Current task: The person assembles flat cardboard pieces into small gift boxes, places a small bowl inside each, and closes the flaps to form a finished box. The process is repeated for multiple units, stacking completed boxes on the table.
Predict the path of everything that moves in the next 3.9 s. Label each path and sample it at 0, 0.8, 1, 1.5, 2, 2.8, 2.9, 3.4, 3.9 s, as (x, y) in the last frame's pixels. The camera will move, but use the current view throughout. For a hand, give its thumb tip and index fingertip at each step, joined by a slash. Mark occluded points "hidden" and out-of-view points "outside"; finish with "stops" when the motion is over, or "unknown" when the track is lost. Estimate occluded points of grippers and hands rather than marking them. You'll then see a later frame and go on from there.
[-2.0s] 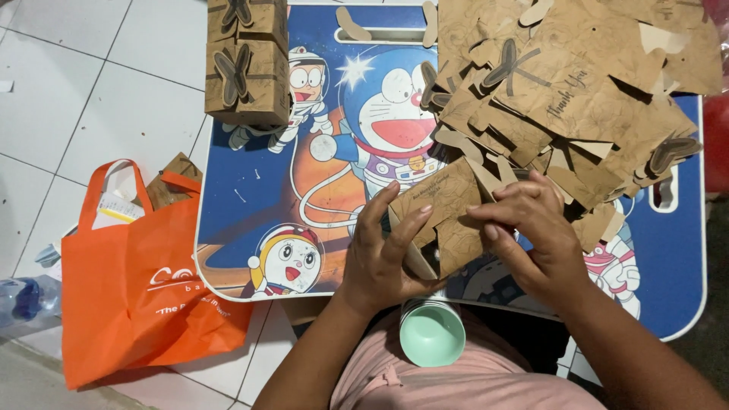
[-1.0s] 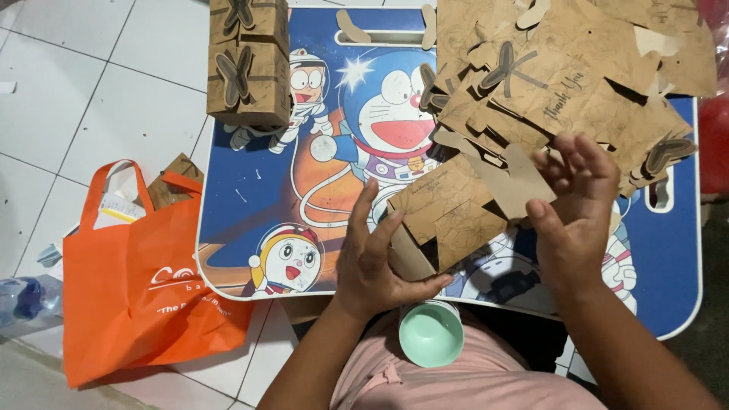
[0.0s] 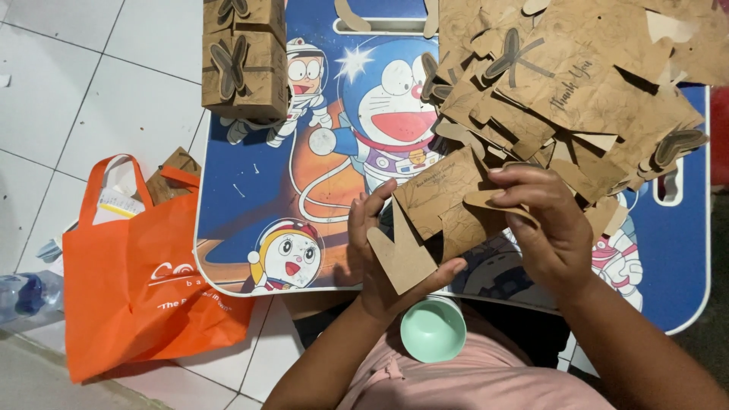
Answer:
brown cardboard gift box with bow: (444, 213) (444, 212) (443, 213) (455, 215) (460, 229) (457, 214) (457, 214) (457, 212) (464, 217)
left hand: (458, 260)/(363, 204) (459, 262)/(361, 203) (464, 265)/(362, 205) (428, 307)/(431, 178) (457, 290)/(438, 168) (468, 267)/(432, 203) (468, 266)/(432, 203) (475, 271)/(433, 204) (475, 279)/(435, 207)
right hand: (513, 213)/(499, 201) (500, 246)/(473, 205) (485, 223)/(474, 197) (502, 192)/(486, 180) (509, 194)/(490, 182) (478, 230)/(497, 225) (476, 233)/(500, 228) (491, 217)/(507, 231) (485, 220)/(481, 184)

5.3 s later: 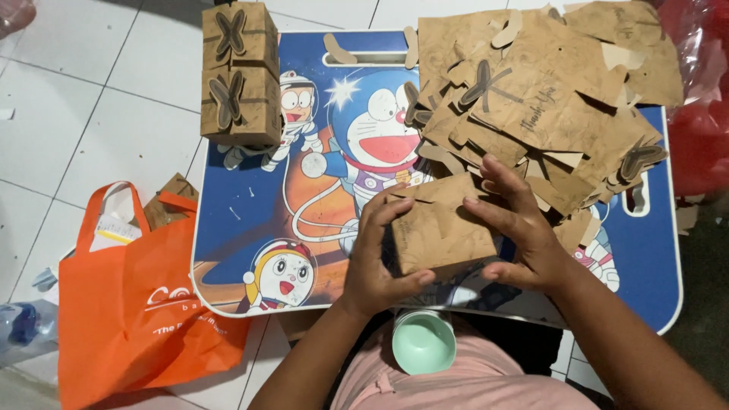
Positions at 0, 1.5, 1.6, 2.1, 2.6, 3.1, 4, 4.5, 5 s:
brown cardboard gift box with bow: (442, 225) (424, 230) (427, 230) (427, 232) (424, 221) (426, 221) (426, 217) (420, 221) (414, 226)
small mint green bowl: (424, 344) (424, 344) (424, 344) (424, 344) (424, 344) (425, 347) (435, 230) (419, 225) (418, 225)
left hand: (438, 278)/(409, 200) (375, 227)/(385, 221) (384, 227)/(396, 210) (423, 295)/(400, 193) (423, 279)/(391, 185) (421, 275)/(389, 188) (416, 275)/(388, 190) (420, 275)/(398, 200) (402, 282)/(356, 199)
right hand: (479, 278)/(464, 200) (459, 252)/(457, 204) (457, 271)/(458, 200) (448, 301)/(457, 187) (456, 309)/(463, 241) (465, 351)/(442, 346) (460, 268)/(439, 251) (428, 260)/(432, 237) (478, 253)/(472, 207)

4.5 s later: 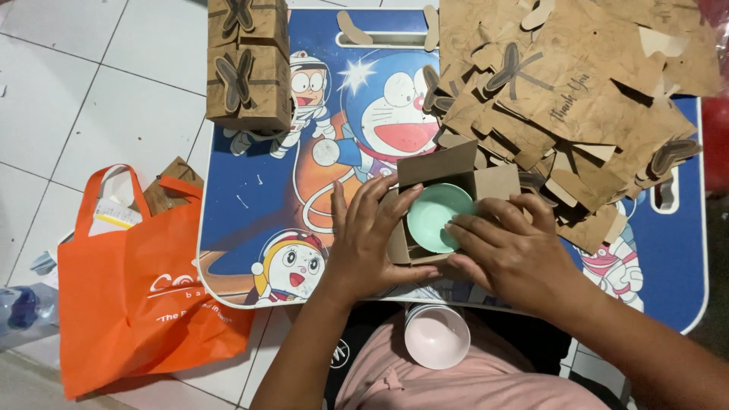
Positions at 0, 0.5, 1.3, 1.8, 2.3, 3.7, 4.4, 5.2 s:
brown cardboard gift box with bow: (440, 213) (436, 220) (436, 215) (437, 211) (438, 214) (438, 226) (425, 218) (261, 183)
left hand: (438, 270)/(418, 191) (421, 278)/(374, 189) (426, 239)/(430, 216) (410, 202)/(380, 153) (414, 225)/(412, 201) (440, 270)/(426, 235) (416, 261)/(416, 226) (303, 221)/(247, 196)
right hand: (446, 254)/(451, 231) (504, 249)/(499, 200) (473, 268)/(456, 219) (489, 248)/(468, 233) (480, 235)/(470, 217) (458, 255)/(447, 213) (550, 329)/(539, 318) outside

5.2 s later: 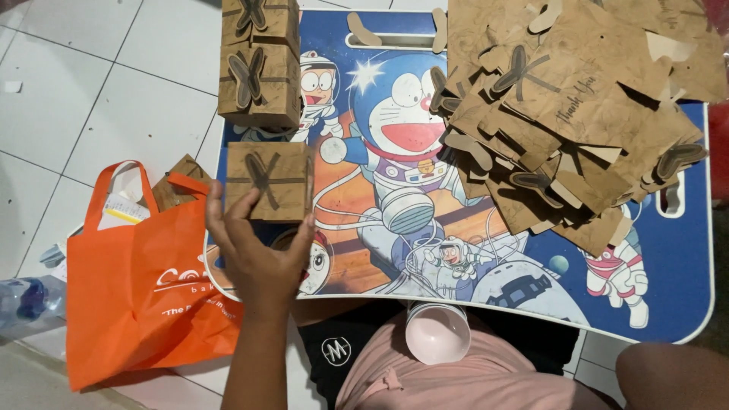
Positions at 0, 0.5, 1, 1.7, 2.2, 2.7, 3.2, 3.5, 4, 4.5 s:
brown cardboard gift box with bow: (268, 182) (300, 191) (397, 202) (426, 203) (426, 203) (429, 225) (432, 246) (439, 245) (434, 252) (437, 254)
brown cardboard gift box with bow: (259, 85) (259, 85) (259, 85) (259, 85) (254, 89) (424, 195) (427, 194) (436, 195) stops
left hand: (307, 220)/(254, 194) (329, 237)/(283, 199) (421, 249)/(386, 208) (322, 157)/(232, 116) (292, 117)/(250, 92) (457, 242)/(424, 206) (460, 255)/(426, 212) (430, 263)/(371, 203) (393, 236)/(374, 183) (409, 259)/(384, 202)

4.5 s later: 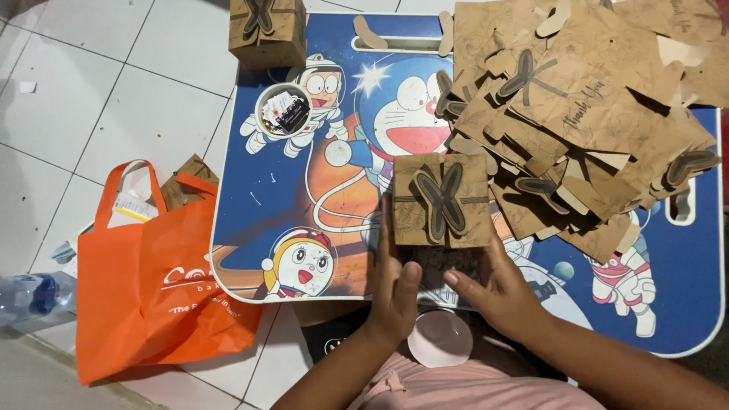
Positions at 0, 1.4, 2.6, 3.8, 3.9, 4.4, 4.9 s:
brown cardboard gift box with bow: (441, 256) (413, 248) (411, 252) (260, 130) (259, 130) (262, 127) (267, 125)
brown cardboard gift box with bow: (442, 202) (421, 197) (419, 199) (249, 75) (247, 74) (251, 68) (250, 69)
left hand: (412, 261)/(388, 203) (452, 254)/(355, 211) (442, 246)/(354, 206) (298, 114)/(179, 89) (298, 113)/(178, 90) (303, 106)/(186, 83) (315, 170)/(213, 165)
right hand: (449, 273)/(476, 204) (465, 227)/(476, 150) (461, 225)/(468, 158) (460, 223)/(468, 156) (459, 224)/(469, 155) (459, 223)/(470, 155) (444, 343)/(448, 334)

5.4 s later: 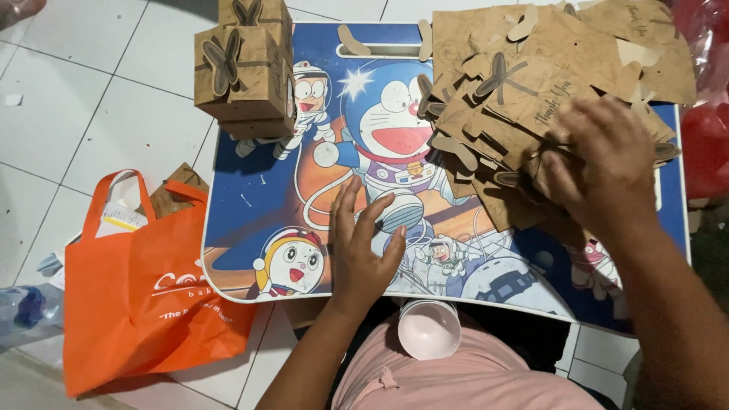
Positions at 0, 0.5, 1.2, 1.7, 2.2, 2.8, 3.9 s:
brown cardboard Thank You box blank: (544, 97) (568, 80) (442, 175) (489, 116) (483, 157) (468, 241) (453, 200)
left hand: (398, 226)/(392, 198) (397, 225)/(391, 198) (361, 151)/(366, 131) (397, 113)/(418, 111) (393, 172)/(435, 113) (424, 212)/(446, 115) (443, 266)/(404, 186)
right hand: (551, 158)/(564, 113) (571, 132)/(572, 99) (496, 203)/(489, 200) (580, 130)/(569, 96) (581, 127)/(564, 105) (533, 148)/(513, 124) (534, 205)/(508, 170)

